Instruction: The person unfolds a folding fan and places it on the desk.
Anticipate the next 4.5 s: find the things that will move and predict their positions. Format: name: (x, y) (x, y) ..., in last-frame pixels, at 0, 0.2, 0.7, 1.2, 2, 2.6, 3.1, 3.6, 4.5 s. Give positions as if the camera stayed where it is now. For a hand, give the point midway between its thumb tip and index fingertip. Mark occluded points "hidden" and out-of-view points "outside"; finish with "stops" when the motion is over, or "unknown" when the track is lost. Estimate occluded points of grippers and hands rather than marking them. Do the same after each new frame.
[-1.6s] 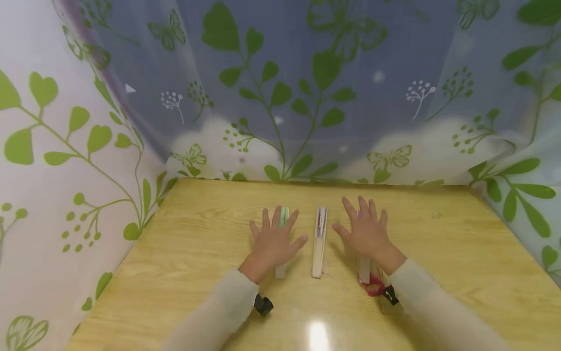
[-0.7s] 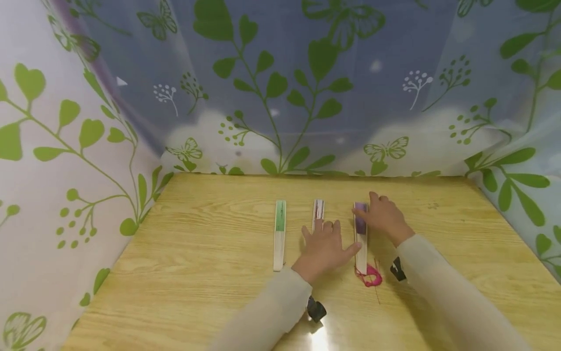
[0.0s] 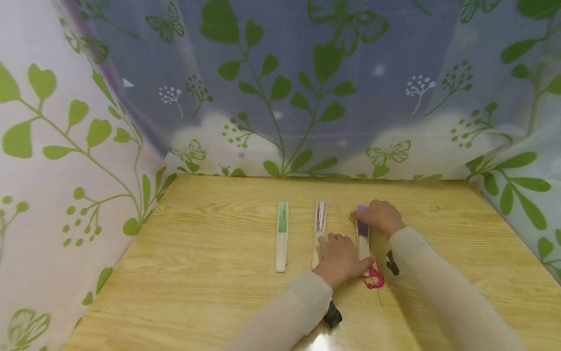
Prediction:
purple folding fan with pink tassel: (363, 240) (363, 240) (359, 239) (355, 230) (347, 220) (331, 225) (323, 231) (320, 231) (316, 219)
left hand: (356, 250) (356, 254) (355, 259) (350, 257) (343, 247) (329, 250) (320, 254) (317, 253) (310, 243)
right hand: (356, 215) (356, 217) (356, 217) (353, 210) (343, 192) (333, 198) (326, 206) stops

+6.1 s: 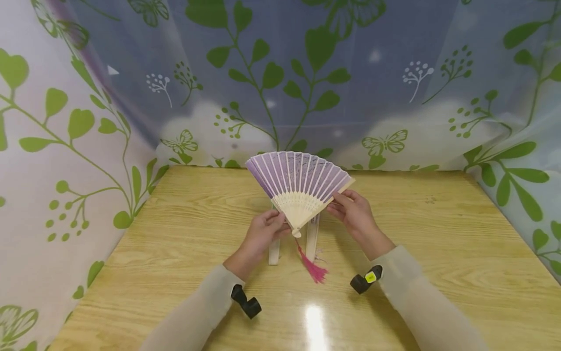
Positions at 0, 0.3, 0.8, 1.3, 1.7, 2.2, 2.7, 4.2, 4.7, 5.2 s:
purple folding fan with pink tassel: (300, 189) (298, 189) (295, 185) (293, 184) (291, 183) (290, 182) (295, 180) (371, 176) (401, 196) (406, 221)
left hand: (286, 212) (283, 211) (281, 205) (275, 205) (273, 205) (271, 204) (271, 201) (331, 179) (357, 193) (368, 208)
right hand: (333, 193) (334, 193) (345, 189) (328, 202) (328, 209) (329, 214) (330, 221) (375, 231) (391, 245) (391, 260)

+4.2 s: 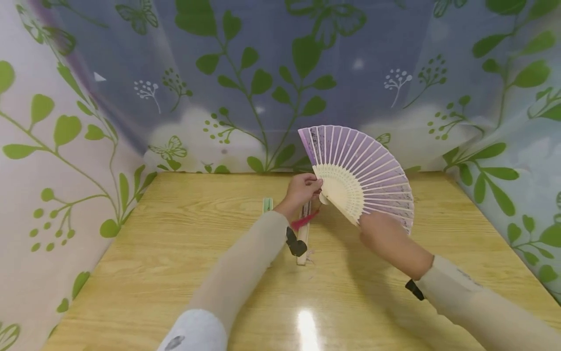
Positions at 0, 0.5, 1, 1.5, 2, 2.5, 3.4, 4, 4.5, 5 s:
purple folding fan with pink tassel: (358, 177) (386, 196) (392, 220) (396, 227) (399, 228) stops
left hand: (320, 181) (345, 195) (356, 209) (357, 213) (357, 204) (356, 199) (312, 192) (302, 218) (300, 237) (300, 242)
right hand: (362, 230) (378, 243) (379, 257) (379, 261) (380, 261) (383, 257) (336, 213) (313, 209) (309, 213) (302, 215)

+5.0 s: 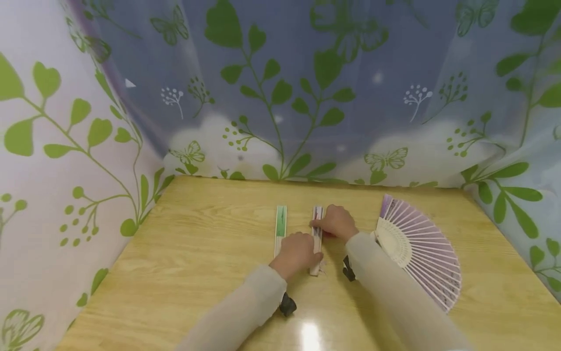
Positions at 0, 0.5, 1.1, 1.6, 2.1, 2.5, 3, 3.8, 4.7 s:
white folding fan with red blossoms: (316, 239) (314, 237) (318, 230) (319, 228) (318, 224) (319, 226) (320, 226) (316, 221) (315, 212)
left hand: (313, 250) (314, 254) (316, 245) (315, 237) (318, 235) (318, 236) (314, 238) (312, 239) (309, 236)
right hand: (315, 224) (315, 223) (320, 217) (318, 207) (319, 207) (321, 209) stops

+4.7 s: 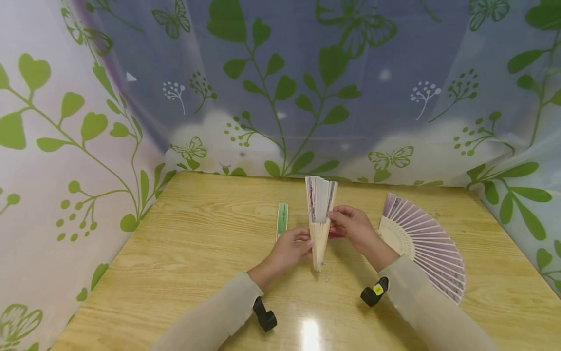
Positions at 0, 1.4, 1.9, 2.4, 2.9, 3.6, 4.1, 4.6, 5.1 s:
white folding fan with red blossoms: (320, 218) (318, 212) (314, 208) (311, 206) (308, 203) (304, 200) (302, 199) stops
left hand: (312, 235) (307, 231) (301, 226) (297, 223) (290, 221) (287, 218) (283, 215) (280, 211) (279, 210)
right hand: (326, 211) (334, 212) (337, 207) (336, 209) (335, 216) (334, 221) (335, 226) (335, 233) (334, 237)

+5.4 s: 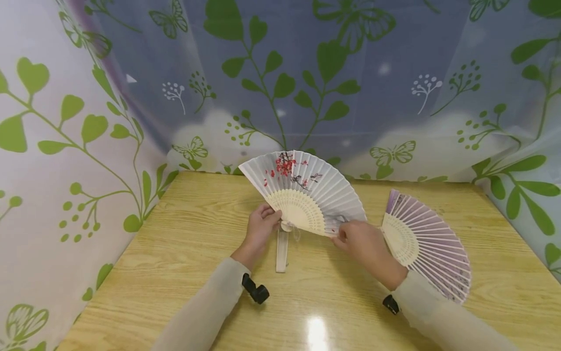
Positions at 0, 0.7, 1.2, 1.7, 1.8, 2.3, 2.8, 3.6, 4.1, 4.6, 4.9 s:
white folding fan with red blossoms: (303, 192) (315, 188) (327, 195) (332, 215) (331, 217) (332, 228) (332, 235) stops
left hand: (280, 206) (285, 196) (292, 195) (298, 201) (298, 201) (300, 207) (301, 212) (300, 205) (289, 197) (283, 206) (283, 212)
right hand: (337, 237) (333, 244) (325, 253) (316, 262) (315, 263) (309, 266) (310, 268) (306, 254) (295, 243) (284, 244) (281, 246)

